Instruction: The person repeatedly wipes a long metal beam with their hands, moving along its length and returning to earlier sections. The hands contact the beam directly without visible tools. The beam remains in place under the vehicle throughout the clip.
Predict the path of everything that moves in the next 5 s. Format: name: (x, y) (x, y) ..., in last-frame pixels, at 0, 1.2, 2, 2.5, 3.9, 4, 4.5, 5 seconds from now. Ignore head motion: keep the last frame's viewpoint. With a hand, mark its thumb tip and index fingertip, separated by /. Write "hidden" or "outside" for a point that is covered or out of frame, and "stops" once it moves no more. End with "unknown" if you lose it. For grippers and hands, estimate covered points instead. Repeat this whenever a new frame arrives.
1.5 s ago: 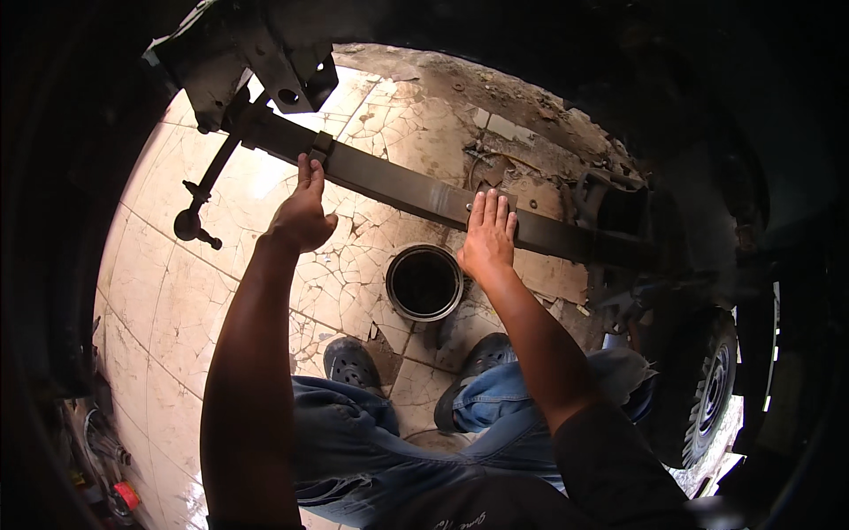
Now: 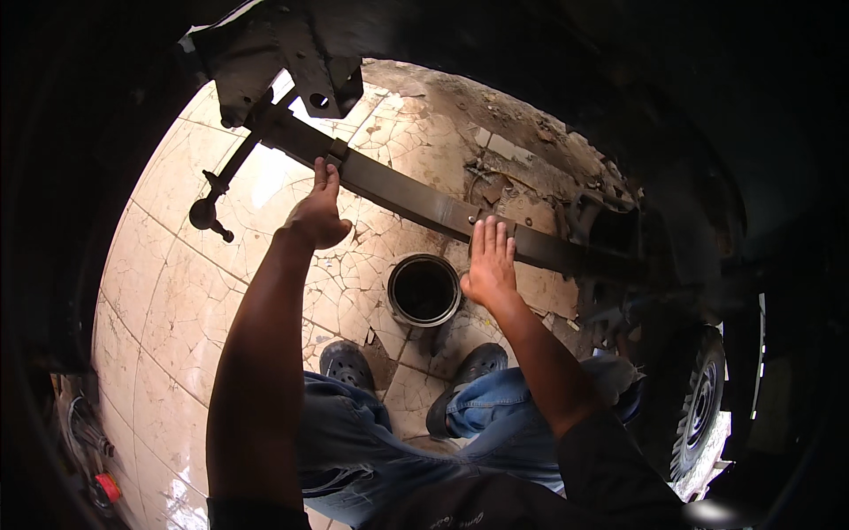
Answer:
small dark rectangular sheet: (494, 238) (474, 233) (454, 214) (456, 213) (452, 222) (452, 221) (453, 223) (458, 228)
right hand: (473, 270)/(489, 218) (453, 268)/(467, 223) (426, 233)/(447, 176) (422, 247)/(446, 188) (426, 271)/(438, 209) (427, 270)/(437, 209) (437, 276)/(436, 216) (446, 286)/(440, 226)

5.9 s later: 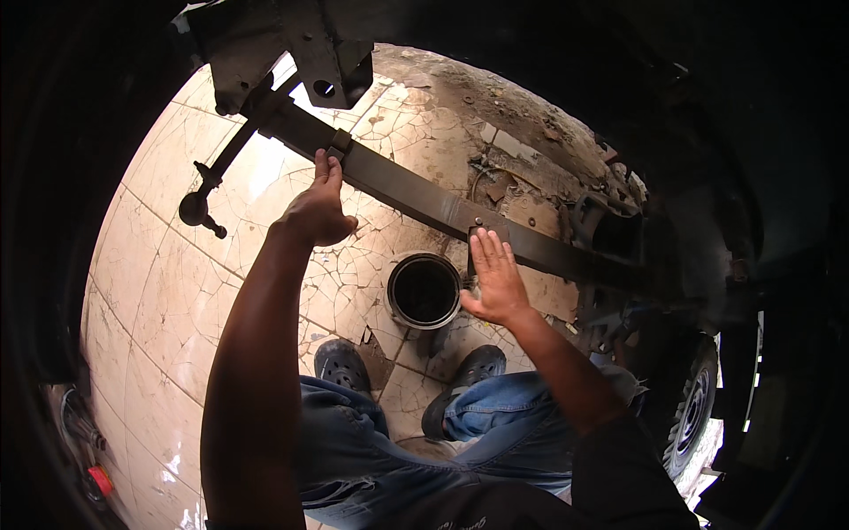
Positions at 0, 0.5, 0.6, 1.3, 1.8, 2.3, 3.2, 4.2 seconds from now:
small dark rectangular sheet: (490, 252) (508, 246) (506, 240) (489, 229) (478, 221) (474, 227) (473, 227) (480, 235)
right hand: (464, 291)/(476, 236) (481, 270)/(502, 222) (477, 262)/(501, 213) unknown

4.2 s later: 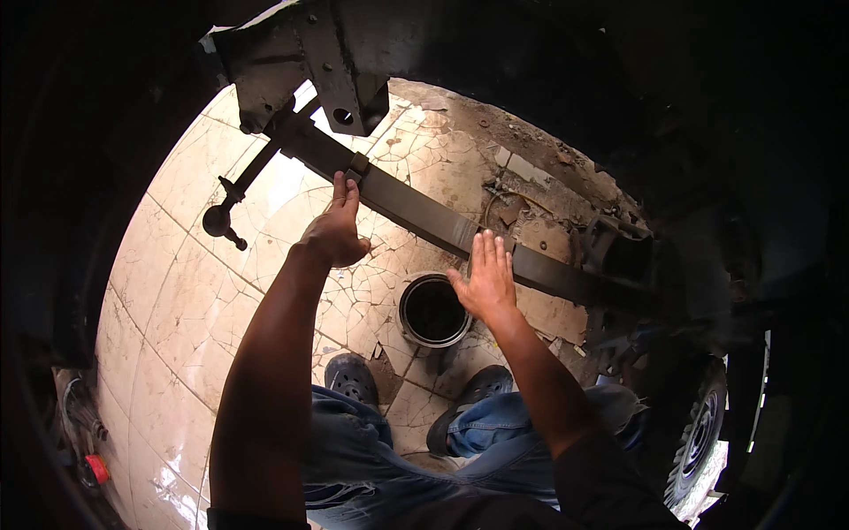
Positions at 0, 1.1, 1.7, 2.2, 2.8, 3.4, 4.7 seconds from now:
small dark rectangular sheet: (492, 257) hidden (488, 251) (486, 241) (484, 246) (486, 254) (498, 267)

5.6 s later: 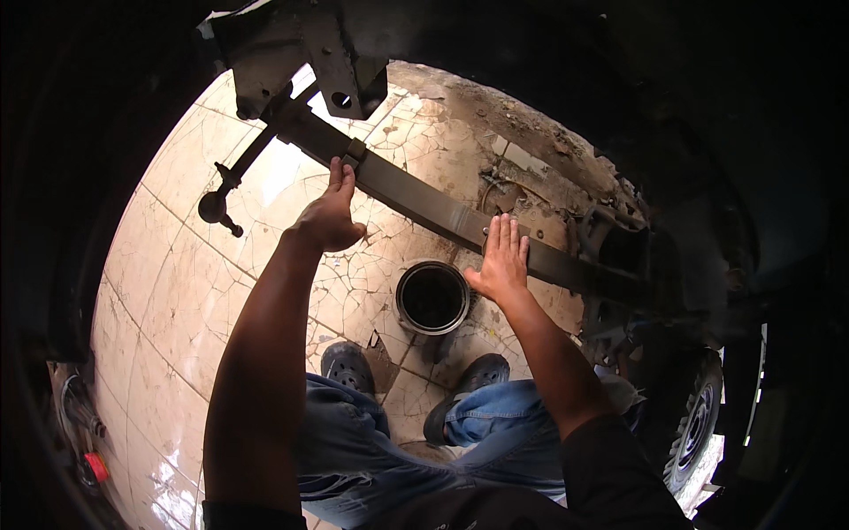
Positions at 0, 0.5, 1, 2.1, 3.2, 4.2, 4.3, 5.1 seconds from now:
right hand: (472, 269)/(499, 218) (475, 272)/(498, 218) (474, 276)/(496, 224) (478, 271)/(498, 217) (487, 276)/(500, 225) (489, 272)/(505, 221) (487, 275)/(503, 225) (492, 266)/(507, 219)

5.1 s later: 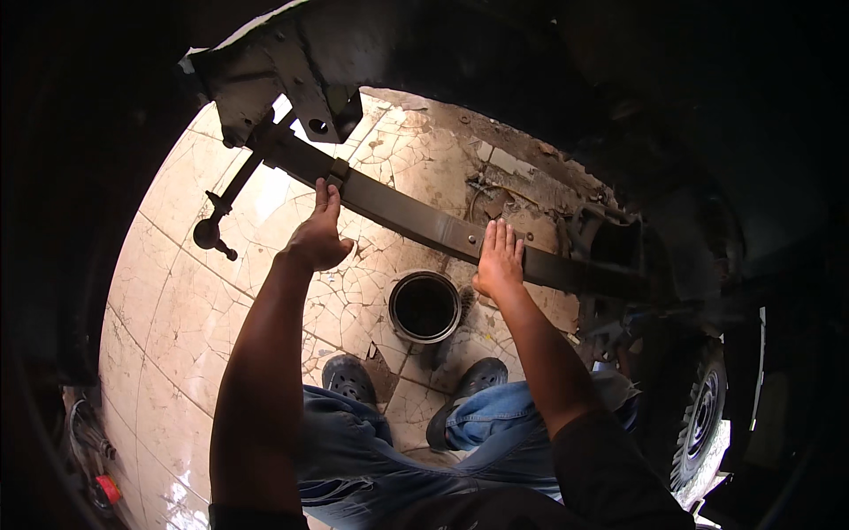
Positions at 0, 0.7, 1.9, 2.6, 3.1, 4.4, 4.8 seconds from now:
small dark rectangular sheet: (503, 248) (493, 253) (493, 259) (492, 250) (488, 260) (489, 259) (492, 250)

